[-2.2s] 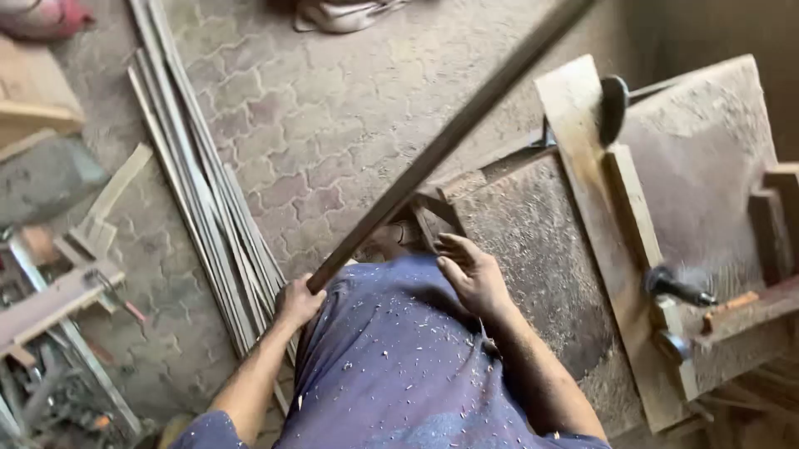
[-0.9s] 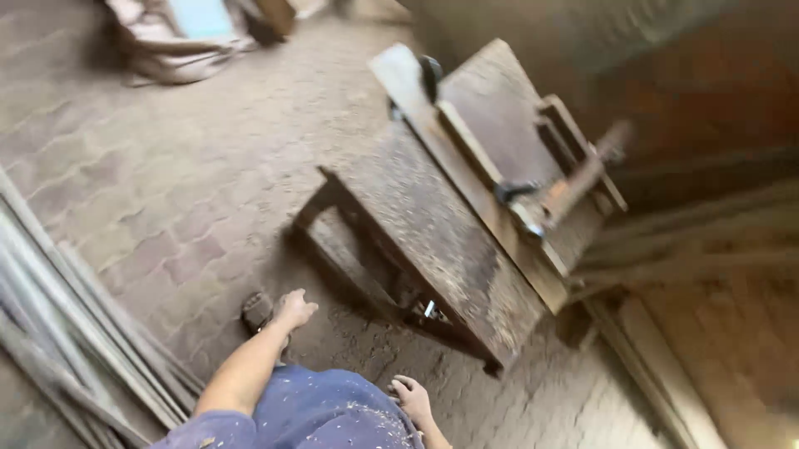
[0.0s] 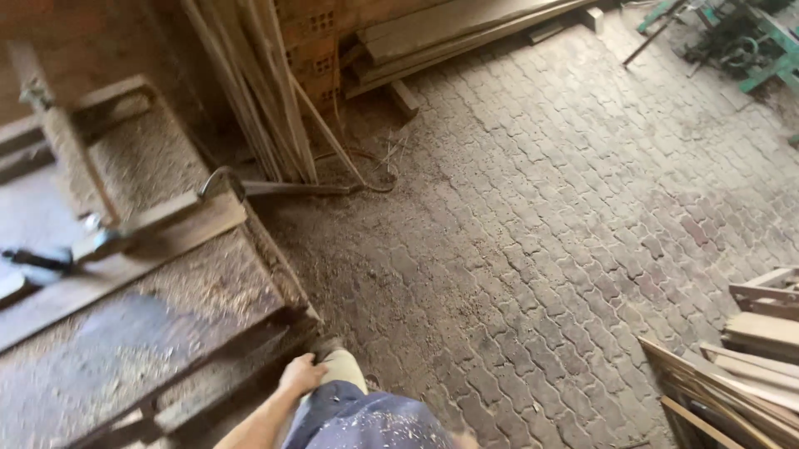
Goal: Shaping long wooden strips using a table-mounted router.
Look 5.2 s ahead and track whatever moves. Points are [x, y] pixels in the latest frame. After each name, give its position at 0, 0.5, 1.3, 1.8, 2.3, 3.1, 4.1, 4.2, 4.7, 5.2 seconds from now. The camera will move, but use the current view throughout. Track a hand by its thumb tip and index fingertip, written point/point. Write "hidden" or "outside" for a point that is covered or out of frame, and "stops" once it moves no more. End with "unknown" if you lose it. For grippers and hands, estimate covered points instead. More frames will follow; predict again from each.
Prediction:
long thin wooden strip: hidden hidden outside outside outside [23, 62] outside [46, 107] [135, 66] [106, 70]
left hand: [324, 369]/[310, 357] [355, 303]/[347, 305] unknown

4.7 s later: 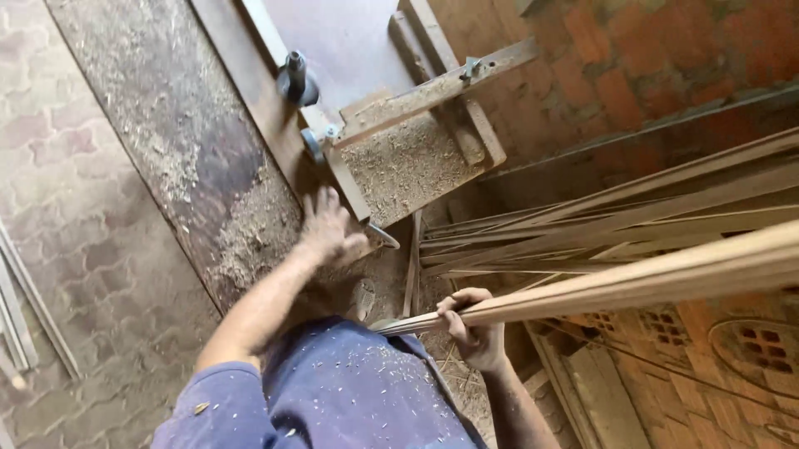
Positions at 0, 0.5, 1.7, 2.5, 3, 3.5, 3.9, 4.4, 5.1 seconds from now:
long thin wooden strip: [587, 289] [580, 281] [425, 356] [404, 325] [379, 296] [383, 284] [385, 282] [382, 277] [372, 265]
left hand: [366, 249]/[347, 224] [358, 257]/[363, 258] [370, 294]/[367, 318] [346, 257]/[348, 264] [317, 241]/[314, 237] [335, 237]/[330, 218] [338, 240]/[327, 220] [341, 242]/[338, 232] [339, 236]/[333, 232]
right hand: [448, 312]/[457, 296] [420, 311]/[425, 290] [489, 422]/[493, 445] [447, 383]/[456, 412] [445, 375]/[453, 400] [444, 364]/[450, 388] [443, 359]/[447, 381] [439, 352]/[448, 376] [419, 334]/[427, 360]

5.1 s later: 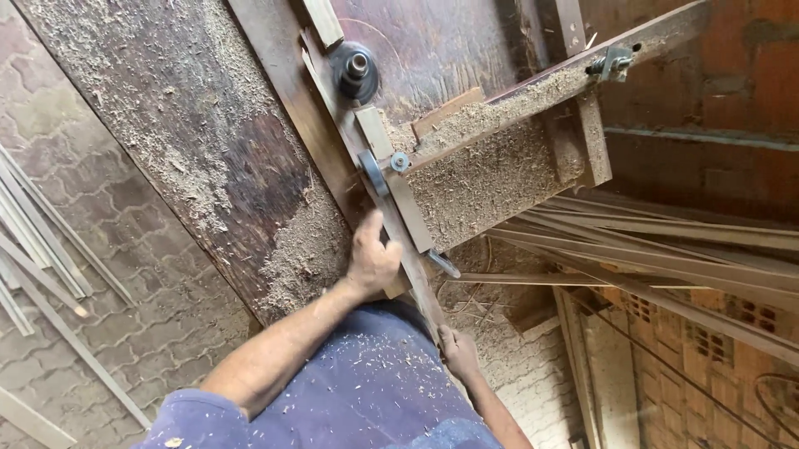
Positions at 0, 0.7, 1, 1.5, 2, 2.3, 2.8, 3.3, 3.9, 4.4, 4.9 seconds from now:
long thin wooden strip: [418, 281] [414, 269] [414, 264] [394, 243] [391, 195] [392, 177] [356, 152] [339, 97] [354, 139] [338, 103] [334, 79]
left hand: [390, 238]/[385, 236] [389, 237]/[388, 215] [387, 230]/[379, 200] outside outside outside outside outside outside outside outside
right hand: [442, 327]/[442, 352] [440, 309]/[438, 329] [440, 306]/[440, 330] [425, 296]/[428, 323] [421, 262]/[425, 276] [407, 219]/[385, 216] [367, 180]/[346, 177] [356, 150]/[342, 143] [354, 132]/[345, 124] [398, 236]/[388, 236] [393, 213]/[381, 211]

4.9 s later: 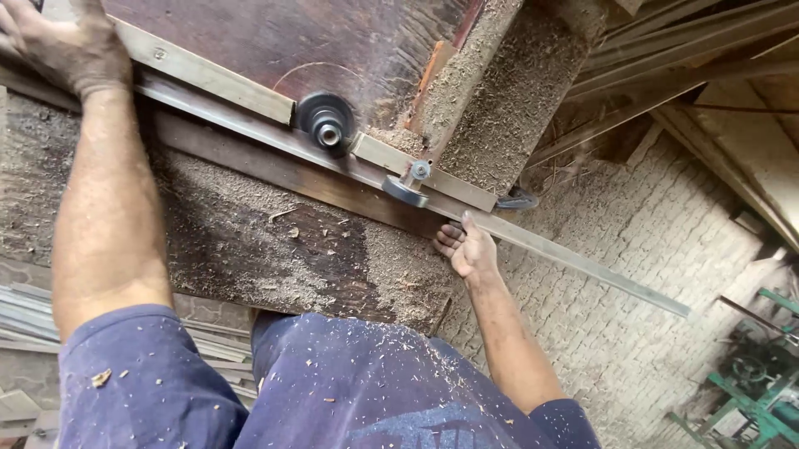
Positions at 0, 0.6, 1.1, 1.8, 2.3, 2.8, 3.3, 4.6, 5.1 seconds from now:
long thin wooden strip: [343, 166] [349, 158] [355, 167] [338, 163] [339, 162] [351, 166] [333, 151] [328, 151] [317, 149]
left hand: outside outside [170, 25]/[98, 28] outside outside/[83, 20] [129, 14]/[94, 6] [152, 11]/[87, 14] [159, 19]/[92, 19] outside/[41, 1]
right hand: [470, 215]/[459, 218] [456, 201]/[447, 200] [490, 224]/[481, 226] [463, 211]/[454, 215] [448, 203]/[444, 202] [422, 189]/[412, 195] [480, 217]/[471, 219] [464, 212]/[459, 215] [444, 199]/[438, 201]

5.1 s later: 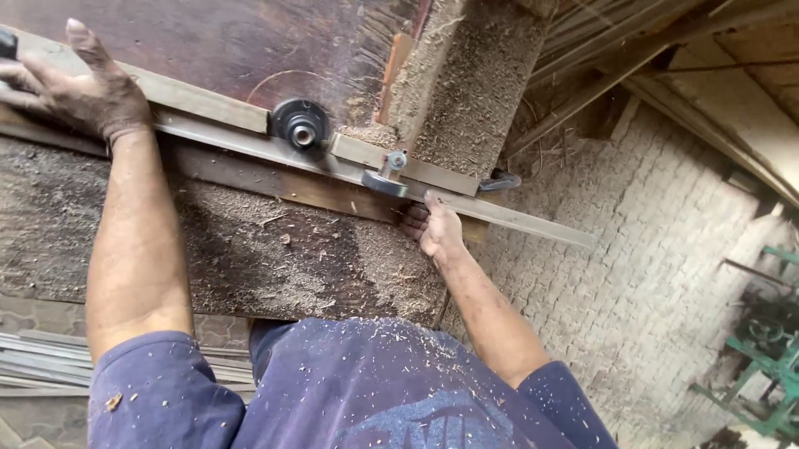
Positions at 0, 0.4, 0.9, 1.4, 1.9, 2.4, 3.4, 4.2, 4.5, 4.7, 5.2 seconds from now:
long thin wooden strip: [300, 158] [292, 148] [257, 138] [263, 137] [267, 141] [261, 133] [293, 138] [287, 136] [289, 138] [302, 141] [296, 141]
left hand: [78, 31]/[18, 46] [56, 11]/[2, 18] [120, 38]/[105, 47] [91, 15]/[37, 23] [52, 5]/[37, 26] [178, 38]/[149, 60] [102, 11]/[45, 24] [163, 33]/[102, 45] [151, 30]/[91, 40] [147, 24]/[85, 25] [119, 17]/[63, 26]
right hand: [432, 195]/[427, 198] [419, 186]/[412, 185] [452, 201]/[451, 198] [436, 191]/[429, 193] [425, 190]/[416, 190] [458, 194]/[449, 204] [436, 185]/[428, 185] [476, 199]/[466, 204] [472, 199]/[461, 203] [472, 198]/[463, 201] [461, 193]/[450, 190]

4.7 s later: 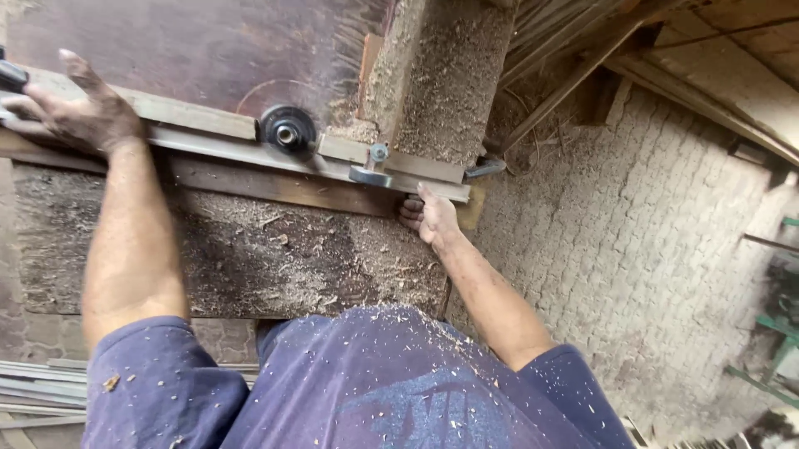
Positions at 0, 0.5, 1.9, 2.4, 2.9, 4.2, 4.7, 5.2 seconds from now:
long thin wooden strip: [237, 152] [227, 152] [196, 141] [185, 150] [91, 120] [9, 94] [31, 95] [32, 85]
left hand: [64, 60]/[12, 71] [29, 57]/outside [128, 75]/[125, 97] [126, 81]/[130, 87] [121, 76]/[79, 71] outside outside outside
right hand: [422, 185]/[417, 190] [408, 182]/[400, 181] [406, 184]/[401, 195] [408, 191]/[396, 188] [213, 181]/[211, 182] [156, 131]/[134, 138] [152, 125]/[129, 132] [159, 116]/[141, 128]

